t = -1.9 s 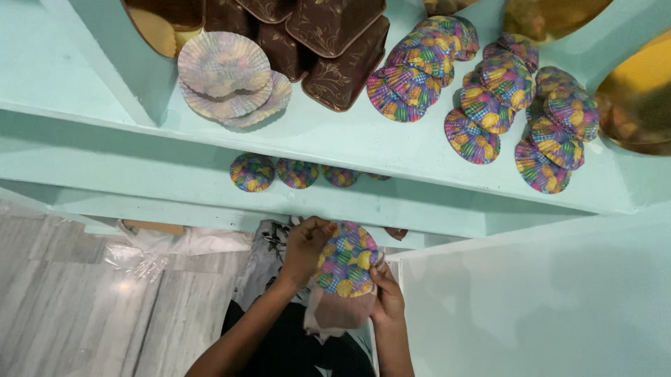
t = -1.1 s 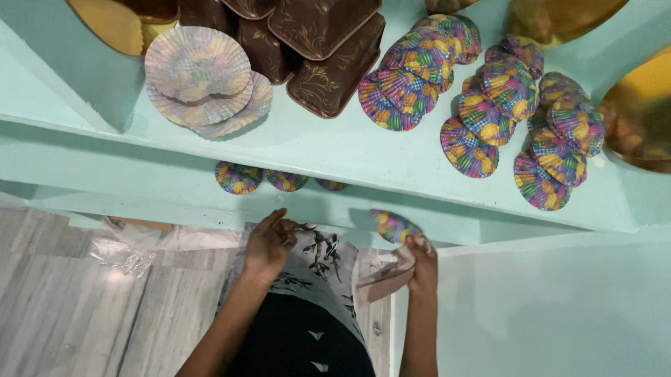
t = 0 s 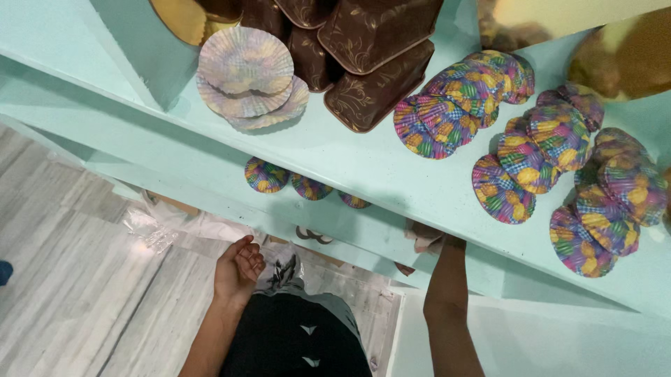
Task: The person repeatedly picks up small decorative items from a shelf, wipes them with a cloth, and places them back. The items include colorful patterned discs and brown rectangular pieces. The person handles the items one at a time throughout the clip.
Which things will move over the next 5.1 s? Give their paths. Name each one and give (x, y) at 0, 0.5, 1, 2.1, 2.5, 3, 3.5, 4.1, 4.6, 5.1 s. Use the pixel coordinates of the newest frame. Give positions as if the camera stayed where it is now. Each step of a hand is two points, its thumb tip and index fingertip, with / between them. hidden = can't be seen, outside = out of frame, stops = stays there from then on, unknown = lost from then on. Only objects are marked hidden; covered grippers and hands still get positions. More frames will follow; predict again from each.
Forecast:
pinkish-brown checked cloth: (425, 237) (372, 308) (372, 324) (365, 253) (294, 344) (322, 335) (387, 297) (433, 264) (428, 264) (423, 275)
colorful patterned paper liner: (245, 61) (251, 61) (231, 82) (351, 302) (335, 290) (342, 279) (404, 255) hidden hidden hidden
left hand: (242, 240)/(250, 238) (241, 121)/(245, 97) (216, 88)/(186, 95) (323, 276)/(338, 277) (333, 264)/(330, 246) (355, 308)/(357, 267) (335, 280)/(333, 237) (291, 257)/(282, 229) (340, 234)/(335, 217) (357, 237)/(357, 212)
right hand: (455, 196)/(452, 197) (396, 274)/(388, 275) (405, 305)/(393, 301) (389, 241)/(367, 240) (372, 277)/(336, 266) (368, 291)/(350, 284) (425, 272)/(425, 266) (467, 213)/(477, 206) (462, 222)/(468, 227) (436, 248)/(442, 239)

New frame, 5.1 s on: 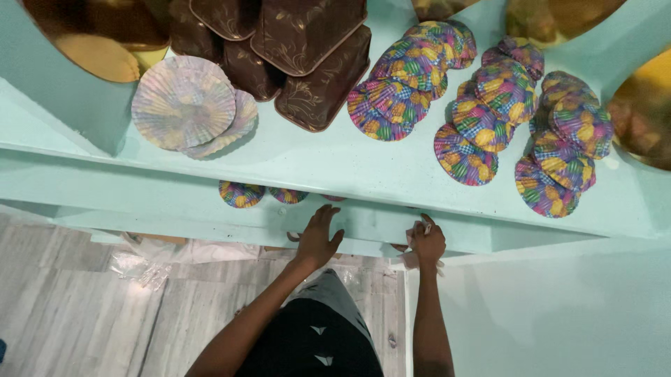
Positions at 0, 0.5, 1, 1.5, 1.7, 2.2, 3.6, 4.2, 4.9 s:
pinkish-brown checked cloth: (413, 251) (415, 258) (407, 252) (349, 304) (355, 312) (354, 308) (331, 330) (332, 325) (346, 340)
colorful patterned paper liner: (183, 103) (183, 103) (183, 103) (182, 97) (179, 97) (150, 49) (323, 267) (332, 299) (349, 286)
left hand: (341, 231)/(336, 207) (300, 243)/(295, 222) (263, 229)/(261, 216) (156, 149)/(168, 136) (176, 140)/(154, 133) (109, 103)/(106, 71) (289, 295)/(296, 262) (323, 307)/(340, 278) (320, 269)/(334, 277)
right hand: (420, 223)/(424, 213) (413, 219)/(419, 211) (416, 219)/(425, 210) (364, 281)/(362, 295) (367, 283)/(373, 296) (375, 280)/(376, 290) (360, 351)/(359, 285) (335, 330)/(341, 275) (375, 301)/(363, 284)

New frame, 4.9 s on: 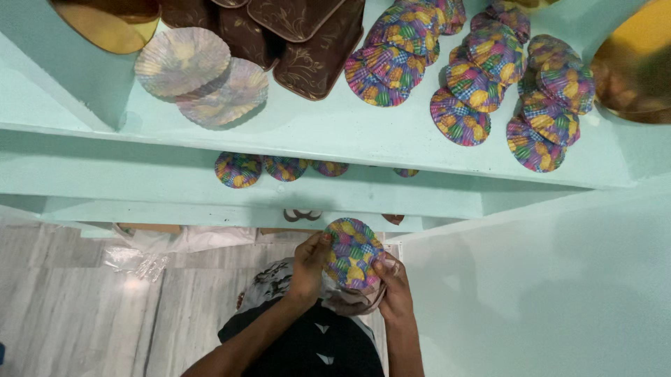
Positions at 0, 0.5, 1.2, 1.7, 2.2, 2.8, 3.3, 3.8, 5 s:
pinkish-brown checked cloth: (354, 299) (405, 238) (409, 211) (400, 218) (372, 244) (386, 234) (374, 244) (365, 303) (374, 287)
colorful patterned paper liner: (352, 253) (414, 189) hidden hidden hidden hidden hidden hidden hidden
colorful patterned paper liner: (182, 63) (182, 63) (182, 63) (182, 63) (191, 50) (274, 164) (364, 232) (352, 279) (338, 241)
left hand: (327, 235)/(340, 243) (285, 224)/(291, 225) (274, 234)/(280, 237) (272, 238)/(280, 239) (216, 94)/(200, 55) (269, 207)/(283, 184) (357, 277)/(365, 256) (350, 261)/(343, 261) (326, 221)/(329, 223)
right hand: (381, 261)/(367, 248) (428, 199)/(426, 191) (420, 161)/(438, 152) (398, 188)/(401, 183) (388, 222)/(380, 236) (425, 250)/(408, 234) (394, 225)/(369, 197) (372, 239)/(352, 245) (392, 260)/(385, 257)

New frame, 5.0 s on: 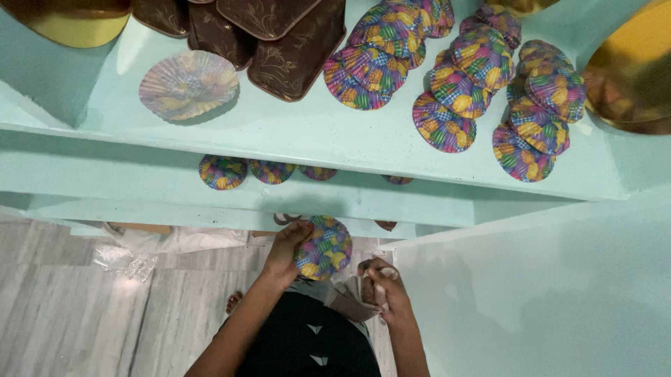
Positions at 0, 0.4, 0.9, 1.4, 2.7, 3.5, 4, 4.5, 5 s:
pinkish-brown checked cloth: (354, 296) (352, 291) (425, 214) (436, 212) (429, 222) (404, 221) (393, 214) (376, 223) (360, 260)
colorful patterned paper liner: (322, 247) (341, 244) hidden hidden hidden hidden hidden hidden hidden
left hand: (307, 226)/(310, 229) (315, 231)/(319, 234) (261, 241)/(270, 236) (248, 242)/(256, 237) (412, 177)/(414, 166) (328, 247)/(332, 240) (236, 269)/(239, 261) (226, 251)/(228, 242) (353, 301)/(356, 221)
right hand: (374, 269)/(368, 266) (364, 262)/(364, 257) (454, 178)/(453, 175) (468, 179)/(466, 177) (462, 202)/(462, 204) (440, 191)/(437, 191) (421, 177)/(416, 178) (388, 189)/(385, 183) (401, 235)/(383, 238)

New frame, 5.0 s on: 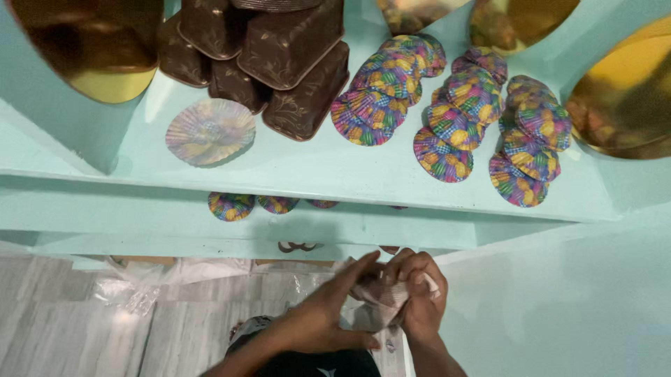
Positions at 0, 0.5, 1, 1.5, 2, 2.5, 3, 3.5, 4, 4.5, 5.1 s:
pinkish-brown checked cloth: (377, 298) (280, 275) (243, 266) (257, 263) (248, 278) (255, 305) (243, 271) (344, 295) (349, 290) (361, 296) (309, 262)
small bunch of colorful paper liners: (481, 64) (490, 75) (490, 79) (496, 71) (509, 34) (223, 84) (227, 105) stops
colorful patterned paper liner: hidden hidden hidden hidden hidden (216, 113) (189, 157) (189, 157) (216, 120) (189, 137) (294, 272)
left hand: (372, 338)/(373, 260) (284, 284)/(292, 270) (251, 260)/(257, 246) (257, 272)/(263, 261) (246, 276)/(254, 267) (247, 299)/(259, 295) (236, 273)/(247, 264) (217, 171)/(223, 164) (233, 132)/(226, 127) (206, 173)/(187, 184) (300, 277)/(326, 271)
right hand: (415, 276)/(397, 277) (496, 58)/(506, 45) (470, 73)/(489, 51) (499, 69)/(508, 58) (526, 26)/(518, 5) (240, 93)/(218, 39) (236, 291)/(222, 215) (351, 290)/(356, 272) (359, 285)/(359, 276) (366, 293)/(382, 266) (301, 268)/(302, 237)

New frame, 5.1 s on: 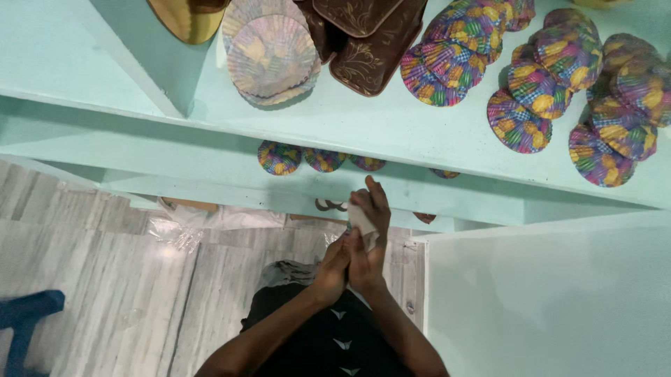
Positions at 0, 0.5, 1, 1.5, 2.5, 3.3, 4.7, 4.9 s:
pinkish-brown checked cloth: (362, 223) (375, 225) (355, 298) (380, 290) (487, 237) (480, 192) hidden hidden
colorful patterned paper liner: (349, 232) (354, 236) (352, 252) (370, 244) (483, 205) hidden hidden hidden
left hand: (346, 238)/(370, 234) (341, 241)/(366, 231) (336, 228)/(337, 228) (346, 219)/(359, 221) (322, 226)/(326, 224) (288, 237)/(293, 233) (292, 226)/(298, 222) (294, 224)/(299, 220)
right hand: (355, 229)/(354, 198) (368, 231)/(373, 195) (374, 230)/(357, 225) (389, 250)/(386, 235) (496, 205)/(515, 219) (493, 138)/(504, 139) (479, 139)/(487, 136) (471, 144)/(480, 139)

